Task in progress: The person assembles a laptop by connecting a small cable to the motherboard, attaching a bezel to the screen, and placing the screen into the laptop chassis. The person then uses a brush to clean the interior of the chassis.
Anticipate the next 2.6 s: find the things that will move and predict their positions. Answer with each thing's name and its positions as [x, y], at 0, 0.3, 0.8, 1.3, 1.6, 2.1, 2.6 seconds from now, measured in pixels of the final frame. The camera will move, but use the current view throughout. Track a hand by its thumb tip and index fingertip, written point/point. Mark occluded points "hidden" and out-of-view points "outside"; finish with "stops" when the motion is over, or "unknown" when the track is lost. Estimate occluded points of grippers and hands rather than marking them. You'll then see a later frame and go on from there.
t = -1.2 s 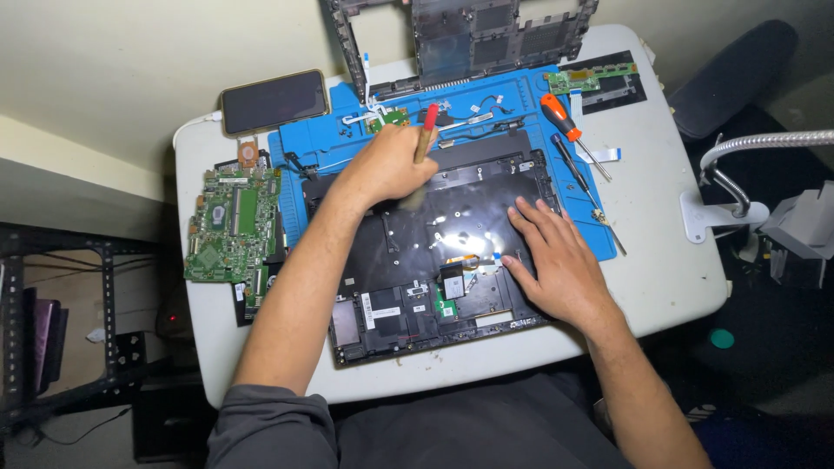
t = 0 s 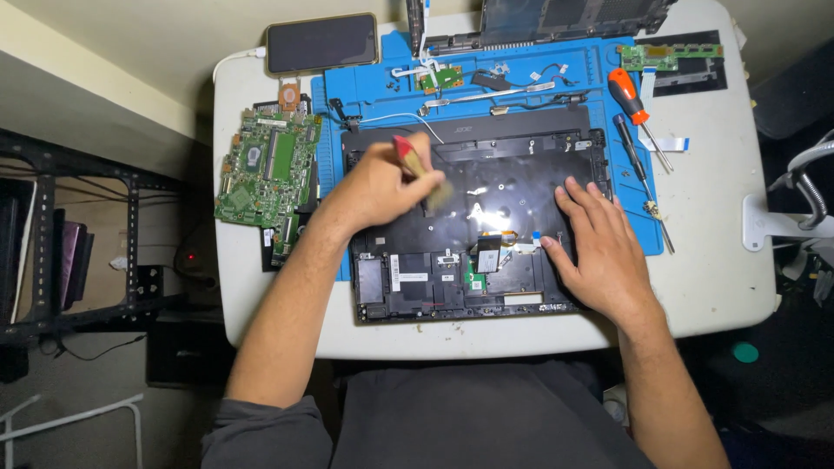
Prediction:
wooden brush with red tip: [420, 172] [392, 164] [376, 154] [381, 140] [371, 130] [406, 135] [394, 125]
left hand: [436, 191]/[422, 186] [415, 189]/[402, 190] [402, 157]/[391, 176] [400, 133]/[391, 148] [377, 123]/[375, 133] [416, 126]/[406, 136] [407, 128]/[395, 144]
right hand: [543, 242]/[558, 196] [543, 239]/[559, 194] [543, 240]/[557, 195] [544, 242]/[555, 196] [505, 234]/[499, 187] [497, 239]/[482, 199] [493, 245]/[481, 193]

